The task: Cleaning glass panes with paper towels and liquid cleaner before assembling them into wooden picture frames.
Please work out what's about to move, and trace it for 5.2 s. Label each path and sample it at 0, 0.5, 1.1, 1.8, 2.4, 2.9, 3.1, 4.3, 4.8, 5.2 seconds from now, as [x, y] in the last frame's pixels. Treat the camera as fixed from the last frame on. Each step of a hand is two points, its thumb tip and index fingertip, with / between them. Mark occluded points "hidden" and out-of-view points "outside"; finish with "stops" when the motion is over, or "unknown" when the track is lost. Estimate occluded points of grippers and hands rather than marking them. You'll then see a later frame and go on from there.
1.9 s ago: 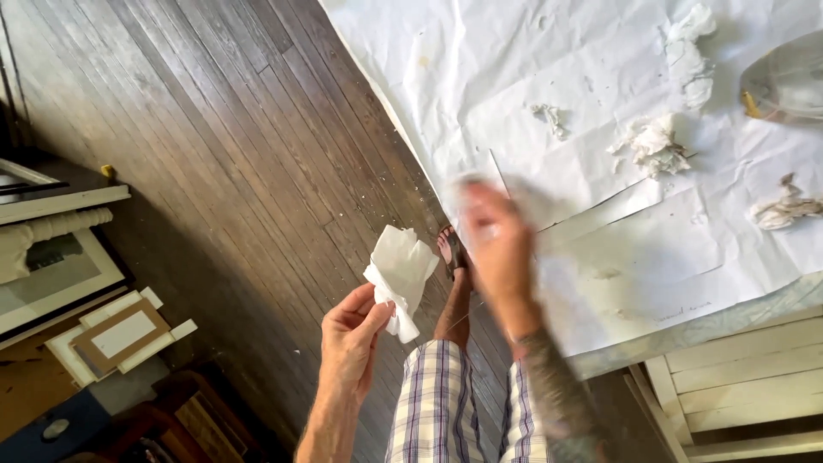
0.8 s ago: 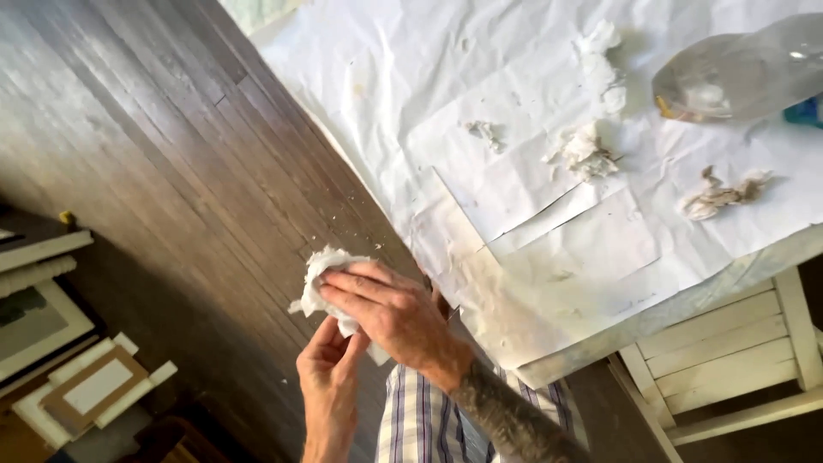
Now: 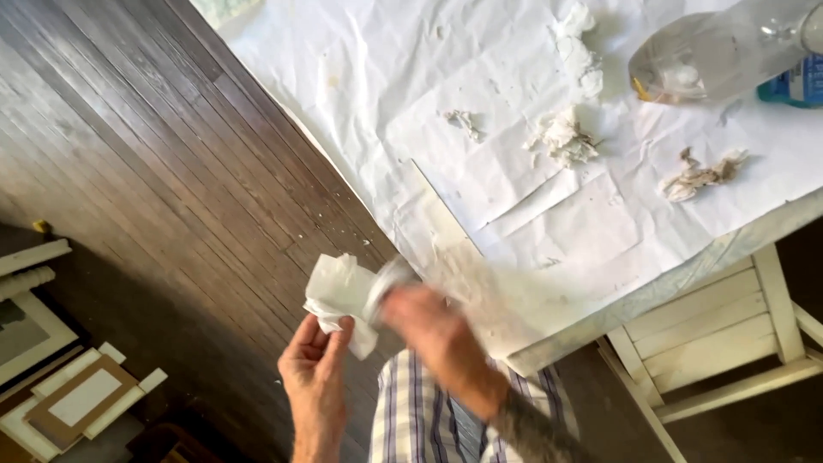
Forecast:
clear glass pane: [392, 278] [392, 282] [331, 277] outside outside outside outside hidden hidden hidden
folded white paper towel: [339, 298] [343, 300] [282, 341] outside outside outside outside outside outside outside
crumpled white paper towel: [388, 286] [444, 277] [591, 284] hidden outside hidden hidden hidden hidden hidden
left hand: [350, 321]/[350, 311] [349, 319]/[347, 309] [291, 369]/[293, 348] outside outside outside outside outside outside outside
right hand: [418, 299]/[396, 290] [449, 297]/[443, 284] [613, 294]/[613, 260] unknown

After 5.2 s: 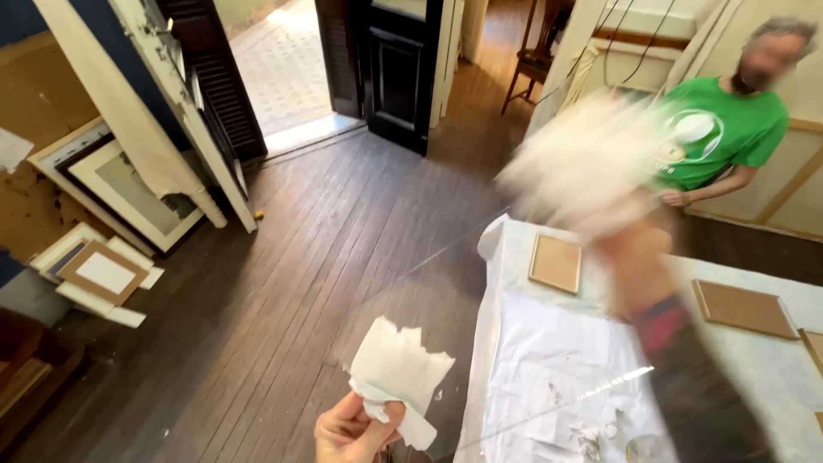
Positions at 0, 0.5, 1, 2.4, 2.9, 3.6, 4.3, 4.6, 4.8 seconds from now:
clear glass pane: [495, 341] [434, 325] [360, 419] outside outside outside outside outside outside
folded white paper towel: [399, 373] [352, 326] [358, 346] outside outside outside outside outside outside
crumpled white paper towel: [585, 165] [687, 185] [550, 329] outside outside [428, 397] [449, 439] outside outside
left hand: [395, 403]/[394, 375] [342, 357]/[352, 335] [333, 351]/[363, 340] outside outside/[373, 458] outside/[378, 457] [364, 460]/outside [366, 462]/outside [364, 462]/outside
right hand: [617, 183]/[598, 173] [716, 225]/[695, 203] [563, 340]/[546, 308] outside outside [435, 402]/[450, 383] outside outside outside

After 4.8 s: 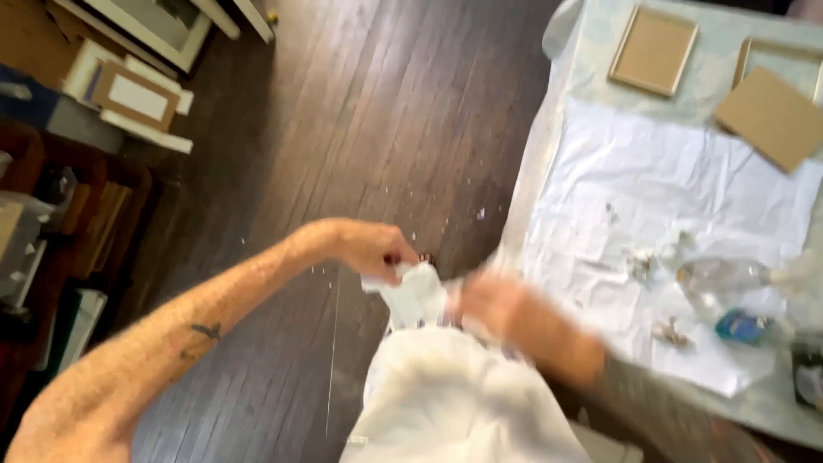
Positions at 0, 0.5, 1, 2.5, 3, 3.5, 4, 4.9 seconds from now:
folded white paper towel: [411, 295] [419, 291] [420, 291] [417, 289] [427, 289] [422, 287] [430, 288] [432, 289]
crumpled white paper towel: [478, 286] [488, 285] [505, 219] [472, 340] [482, 331] [498, 252] [486, 316] [480, 316]
left hand: [396, 275]/[396, 284] [402, 279]/[426, 273] [403, 279]/[429, 268] [405, 282]/[432, 275] [409, 278]/[436, 285] [407, 276]/[431, 270] [409, 272]/[436, 263] [414, 275]/[441, 268]
right hand: [473, 307]/[453, 307] [463, 323]/[458, 322] [516, 235]/[509, 221] [470, 328]/[459, 308] [475, 313]/[465, 306] [516, 255]/[506, 236] [463, 342]/[455, 338] [473, 336]/[466, 333]

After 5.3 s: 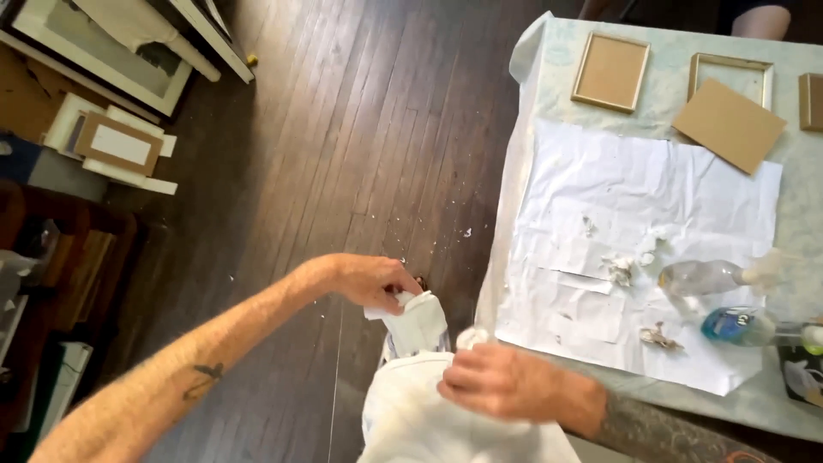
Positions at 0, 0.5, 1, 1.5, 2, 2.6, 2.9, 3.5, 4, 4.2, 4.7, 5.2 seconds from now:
clear glass pane: [401, 383] [390, 329] [377, 186] [403, 112] [445, 102] [492, 97] [481, 115] [466, 123] [480, 139] [470, 137] [481, 146] [586, 172]
folded white paper towel: [415, 322] [375, 266] [329, 185] [322, 171] [381, 192] [424, 199] [421, 208] [405, 214] [401, 219] [396, 210] [403, 220] [460, 239]
crumpled white paper towel: [472, 340] [547, 296] [575, 156] [550, 64] outside outside [398, 26] outside [528, 164] [610, 116] outside [596, 30]
left hand: [400, 308]/[427, 297] [360, 263]/[375, 265] [324, 207]/[325, 182] [327, 202]/[318, 171] [397, 223]/[393, 194] [447, 231]/[448, 211] [451, 242]/[452, 240] [425, 246]/[429, 235] [425, 251]/[426, 241] [414, 242]/[421, 221] [422, 253]/[424, 228] [474, 277]/[473, 284]
right hand: [462, 351]/[446, 345] [564, 285]/[554, 270] [593, 159]/[594, 139] [568, 59]/[577, 27] outside outside [429, 128]/[369, 109] [508, 12]/outside [549, 197]/[508, 155] [599, 165]/[580, 127] outside [568, 77]/[558, 46]

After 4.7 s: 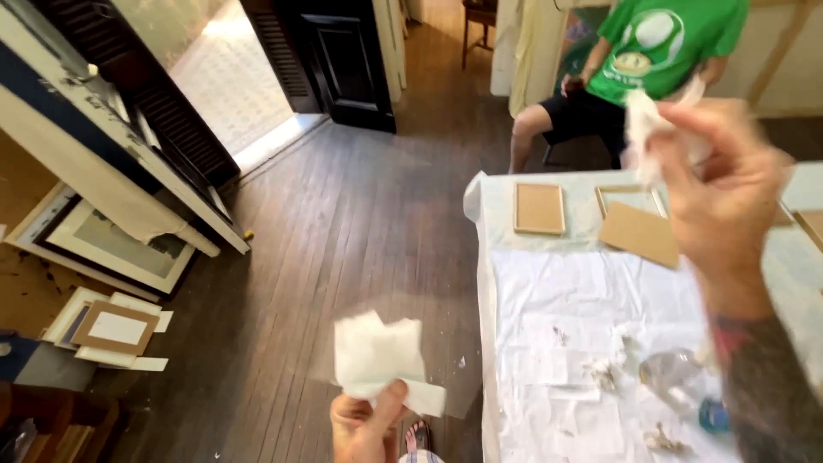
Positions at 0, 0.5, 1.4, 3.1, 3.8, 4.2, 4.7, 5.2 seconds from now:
clear glass pane: [431, 289] [508, 296] [501, 310] [390, 268] [423, 290] [395, 299] [407, 306] [417, 314]
folded white paper towel: [381, 358] [429, 365] [423, 375] [354, 318] [385, 335] [372, 343] [392, 348] [397, 354]
crumpled white paper towel: [658, 129] [476, 214] [422, 290] [469, 392] [486, 282] [556, 320] [573, 351] [549, 320]
left hand: [400, 383]/[399, 361] [446, 396]/[446, 404] [444, 412]/[441, 427] [375, 337]/[371, 315] [405, 361]/[403, 341] [390, 365]/[379, 341] [405, 370]/[404, 353] [412, 378]/[411, 358]
right hand: [625, 160]/[628, 146] [468, 242]/[458, 225] [444, 255]/[427, 241] [492, 386]/[481, 382] [521, 296]/[529, 276] [581, 308]/[568, 294] [589, 330]/[597, 321] [547, 309]/[550, 298]

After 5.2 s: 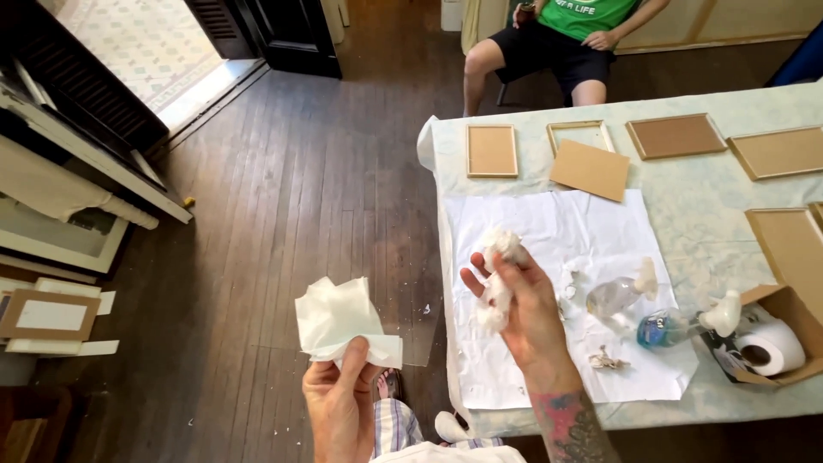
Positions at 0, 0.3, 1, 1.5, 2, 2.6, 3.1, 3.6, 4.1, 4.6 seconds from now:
clear glass pane: [360, 277] [368, 282] [362, 285] [421, 269] [426, 274] [420, 274] [433, 276] [389, 304] [408, 295] [366, 287]
folded white paper towel: [341, 320] [351, 323] [343, 322] [375, 320] [376, 321] [382, 326] [386, 328] [323, 313] [333, 312] [350, 327]
crumpled white paper towel: [498, 270] [508, 265] [504, 294] [473, 271] [489, 270] [468, 274] [472, 270] [459, 257] [440, 245] [392, 221]
left hand: [359, 343]/[358, 322] [367, 344]/[365, 329] [360, 349]/[359, 332] [391, 340]/[391, 329] [392, 342]/[391, 330] [400, 345]/[397, 331] [405, 356]/[403, 342] [302, 328]/[299, 343] [332, 340]/[339, 337] [368, 334]/[368, 322]
right hand: [495, 259]/[498, 247] [492, 255]/[514, 265] [492, 295]/[528, 306] [486, 263]/[511, 291] [491, 268]/[510, 288] [497, 282]/[490, 267] [481, 276]/[483, 275] [461, 260]/[466, 254] [451, 246]/[458, 244] [397, 225]/[397, 222]

